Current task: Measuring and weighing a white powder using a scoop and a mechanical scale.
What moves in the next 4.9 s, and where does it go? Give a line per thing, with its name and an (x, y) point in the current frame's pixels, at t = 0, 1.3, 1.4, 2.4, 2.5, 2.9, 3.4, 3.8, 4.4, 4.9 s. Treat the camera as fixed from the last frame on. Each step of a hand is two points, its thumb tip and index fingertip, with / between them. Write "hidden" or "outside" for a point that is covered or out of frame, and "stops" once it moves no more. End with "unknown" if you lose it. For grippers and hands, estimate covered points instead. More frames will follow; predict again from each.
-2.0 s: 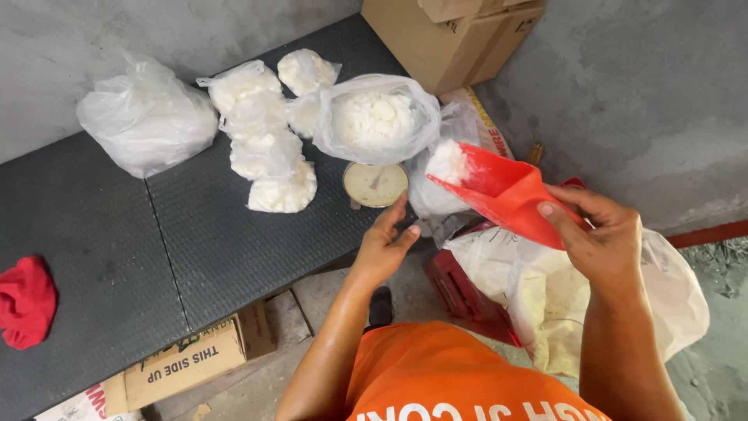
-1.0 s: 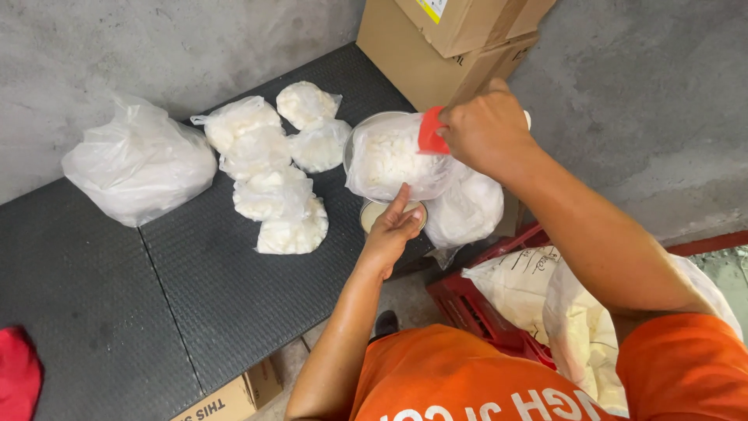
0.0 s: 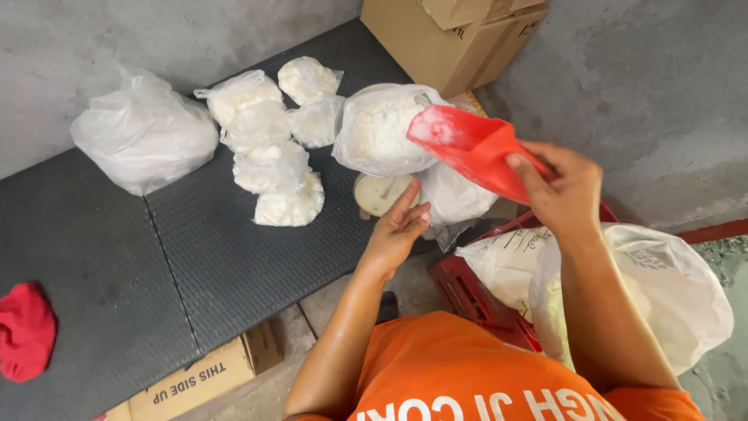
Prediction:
red plastic scoop: (479, 151) (613, 321) (601, 325) (572, 323) (577, 323) (580, 309) (560, 313) (571, 300) (558, 292) (554, 290)
left hand: (427, 216)/(414, 182) (558, 348)/(533, 300) (561, 350)/(534, 300) (571, 357)/(538, 308) (577, 361)/(543, 310) (570, 359)/(540, 311) (555, 352)/(529, 307) (558, 350)/(527, 304) (562, 351)/(532, 303) (561, 347)/(529, 299)
right hand: (515, 156)/(521, 144) (645, 336)/(649, 321) (623, 337)/(624, 320) (596, 334)/(585, 314) (601, 332)/(591, 313) (601, 315)/(593, 300) (571, 323)/(567, 305) (590, 307)/(585, 292) (564, 307)/(558, 302) (559, 301)/(556, 297)

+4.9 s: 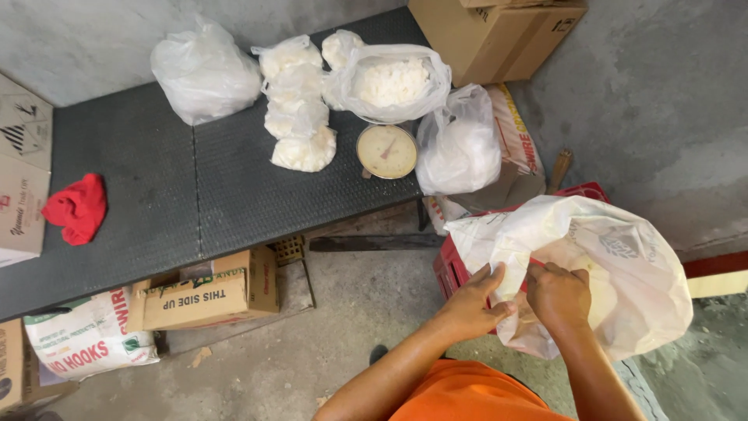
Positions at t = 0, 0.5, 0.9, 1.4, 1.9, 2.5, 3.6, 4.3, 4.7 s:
red plastic scoop: (532, 269) (553, 271) (537, 274) (544, 284) (555, 284) (592, 288) (543, 275) (630, 323) (631, 302)
left hand: (515, 309)/(500, 265) (514, 313)/(502, 267) (516, 308)/(509, 264) (513, 301)/(509, 265) (498, 294)/(496, 263) (493, 279)/(492, 249) (507, 295)/(499, 259) (523, 302)/(507, 258) (507, 301)/(508, 266)
right hand: (534, 279)/(532, 277) (566, 277)/(569, 265) (540, 281)/(539, 270) (559, 283)/(557, 271) (579, 285)/(583, 272) (628, 307)/(636, 288) (567, 280)/(567, 267) (690, 345)/(691, 335) (703, 327)/(702, 316)

